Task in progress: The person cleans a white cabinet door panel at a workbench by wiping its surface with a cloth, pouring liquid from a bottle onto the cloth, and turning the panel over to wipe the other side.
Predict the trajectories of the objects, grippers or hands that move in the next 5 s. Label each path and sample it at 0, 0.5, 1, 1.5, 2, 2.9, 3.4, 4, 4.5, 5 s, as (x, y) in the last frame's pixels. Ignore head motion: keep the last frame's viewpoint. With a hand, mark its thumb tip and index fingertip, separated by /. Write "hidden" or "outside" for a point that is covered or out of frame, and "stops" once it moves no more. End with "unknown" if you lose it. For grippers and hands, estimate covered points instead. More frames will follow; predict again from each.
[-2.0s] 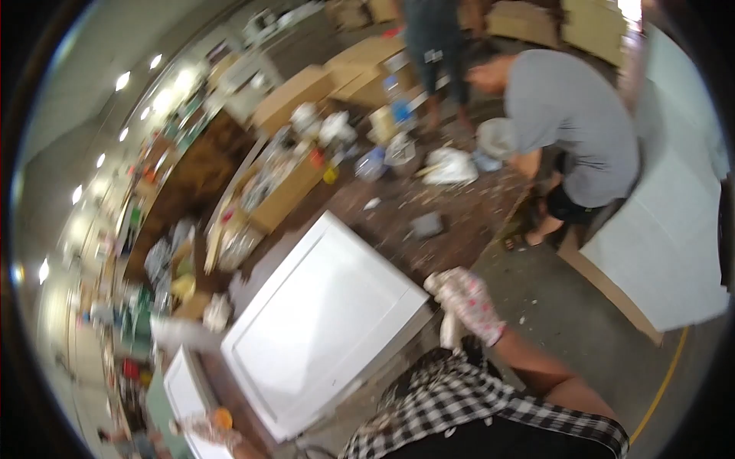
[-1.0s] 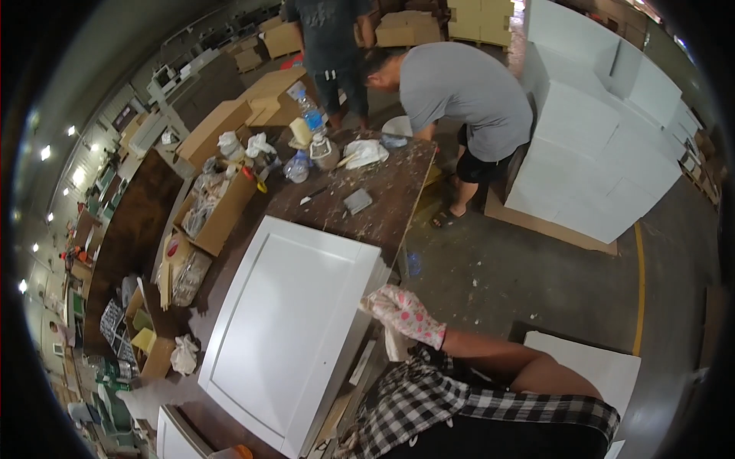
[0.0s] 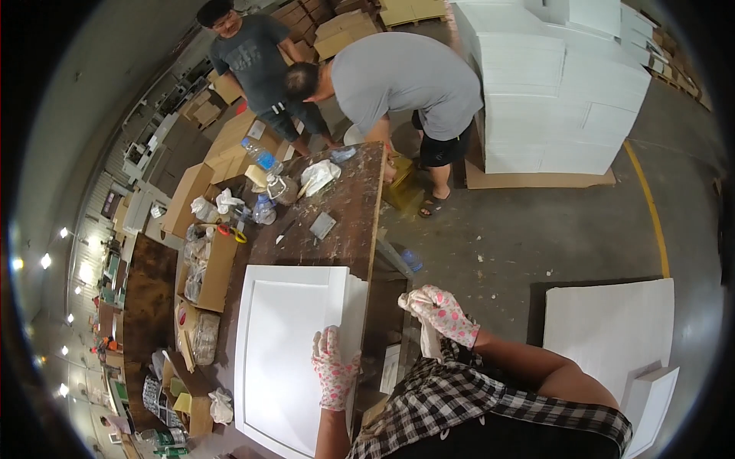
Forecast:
off-white wiping cloth: (425, 330) (360, 324) (348, 302) (336, 286) (345, 291) (347, 285) (352, 276) (331, 285) (254, 283) (254, 281)
left hand: (356, 355)/(333, 329) (353, 354)/(324, 332) (357, 353)/(326, 336) (356, 356)/(329, 338) (356, 347)/(327, 329) (366, 344)/(336, 327) (362, 339)/(338, 322) (370, 312)/(348, 296) (379, 311)/(351, 297) (372, 307)/(352, 300)
right hand: (414, 305)/(415, 306) (346, 312)/(343, 308) (347, 299)/(336, 295) (340, 290)/(327, 288) (348, 295)/(339, 291) (356, 284)/(346, 284) (357, 278)/(349, 278) (331, 282)/(327, 278) (256, 281)/(258, 285) (255, 277)/(256, 279)

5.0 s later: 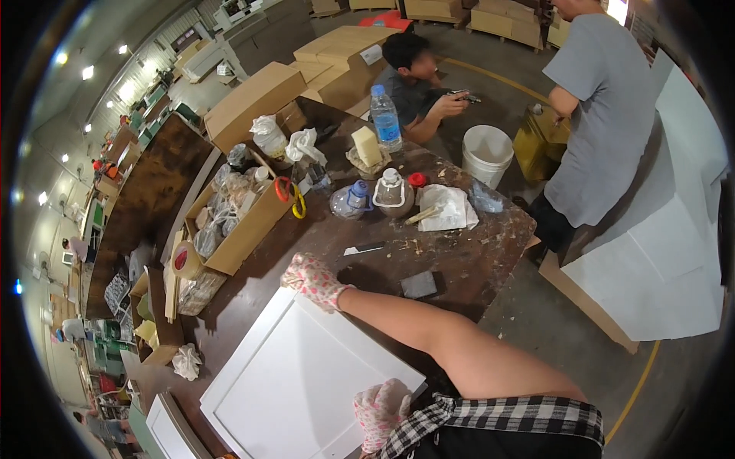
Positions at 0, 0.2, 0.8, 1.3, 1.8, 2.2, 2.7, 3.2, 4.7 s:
off-white wiping cloth: (288, 281) (302, 295) (415, 359) (377, 390) stops
left hand: (408, 399)/(394, 382) (399, 393)/(388, 381) (365, 381)/(357, 369) (353, 329)/(352, 318) (355, 327)/(354, 319) stops
right hand: (292, 278)/(292, 279) (306, 296)/(302, 297) (422, 364)/(421, 359) (388, 391)/(372, 379) (392, 387)/(379, 381) (392, 389)/(377, 380) (391, 388)/(380, 382) stops

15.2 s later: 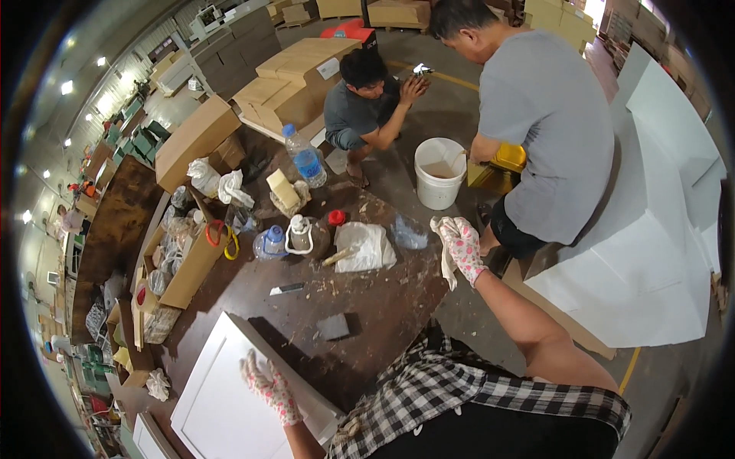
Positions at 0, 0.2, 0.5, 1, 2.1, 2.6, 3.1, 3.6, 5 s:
off-white wiping cloth: (446, 257) (434, 267) (438, 267) (438, 268) (439, 266) (439, 267) (438, 266) (438, 266) (442, 271)
left hand: (274, 363)/(253, 352) (278, 369)/(243, 359) (279, 371)/(251, 362) (274, 373)/(249, 361) (262, 387)/(252, 377) (277, 372)/(252, 358) (278, 372)/(253, 358) (278, 374)/(253, 358) (286, 379)/(257, 370)
right hand: (441, 230)/(442, 229) (432, 237)/(432, 235) (433, 245)/(432, 240) (432, 253)/(434, 245) (434, 251)/(435, 242) stops

